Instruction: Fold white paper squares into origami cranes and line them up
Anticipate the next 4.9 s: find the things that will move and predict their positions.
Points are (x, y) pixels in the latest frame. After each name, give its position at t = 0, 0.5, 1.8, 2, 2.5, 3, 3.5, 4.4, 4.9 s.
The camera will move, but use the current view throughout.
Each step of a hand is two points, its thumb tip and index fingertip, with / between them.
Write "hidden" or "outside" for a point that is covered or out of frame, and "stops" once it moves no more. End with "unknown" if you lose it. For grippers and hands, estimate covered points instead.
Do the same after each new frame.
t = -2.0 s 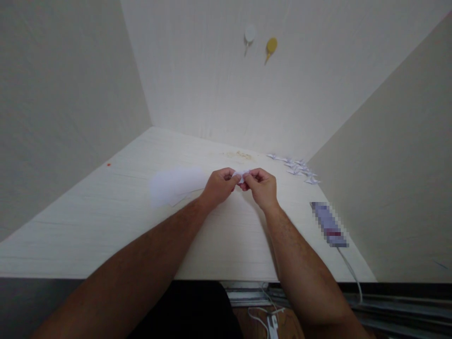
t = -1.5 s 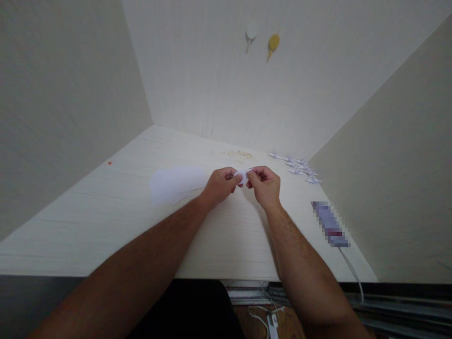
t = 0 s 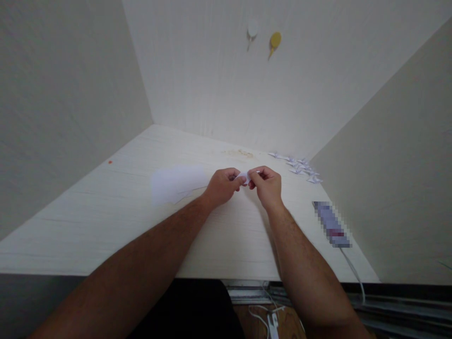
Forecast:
left hand: (247, 178)/(243, 183) (249, 180)/(242, 185) (245, 175)/(241, 179) (244, 173)/(242, 179) (246, 174)/(238, 178) (246, 175)/(242, 174) (247, 177)/(242, 174) (245, 174)/(241, 177) (246, 178)/(243, 171)

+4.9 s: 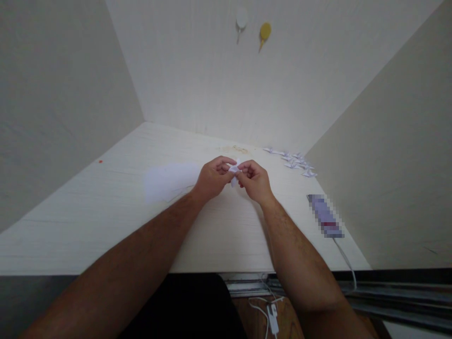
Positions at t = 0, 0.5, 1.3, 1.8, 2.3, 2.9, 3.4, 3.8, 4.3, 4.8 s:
left hand: (238, 173)/(236, 166) (234, 173)/(234, 171) (235, 170)/(231, 170) (234, 170)/(231, 171) (234, 173)/(231, 174) stops
right hand: (235, 172)/(239, 170) (237, 174)/(238, 172) (239, 176)/(238, 175) (236, 174)/(243, 168) (235, 172)/(239, 172) (233, 174)/(238, 175) (233, 173)/(240, 175) (232, 173)/(239, 175) (232, 174)/(239, 179) (234, 175)/(241, 179)

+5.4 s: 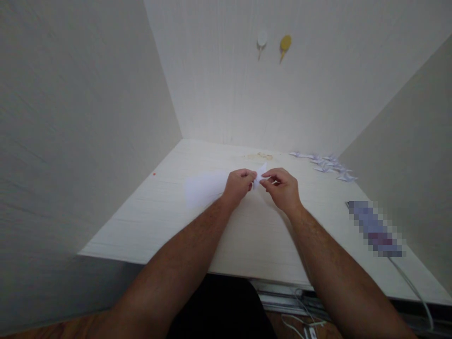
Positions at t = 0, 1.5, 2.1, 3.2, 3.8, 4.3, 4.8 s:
left hand: (257, 173)/(256, 179) (260, 174)/(255, 176) (258, 177)/(254, 177) (259, 178)/(254, 178) (259, 176)/(254, 176) (258, 176)/(254, 175) (265, 182)/(261, 178)
right hand: (262, 180)/(264, 177) (266, 181)/(263, 178) (259, 185)/(259, 184) (261, 185)/(260, 186) (260, 183)/(261, 184) (256, 187)/(256, 184) (261, 181)/(262, 181)

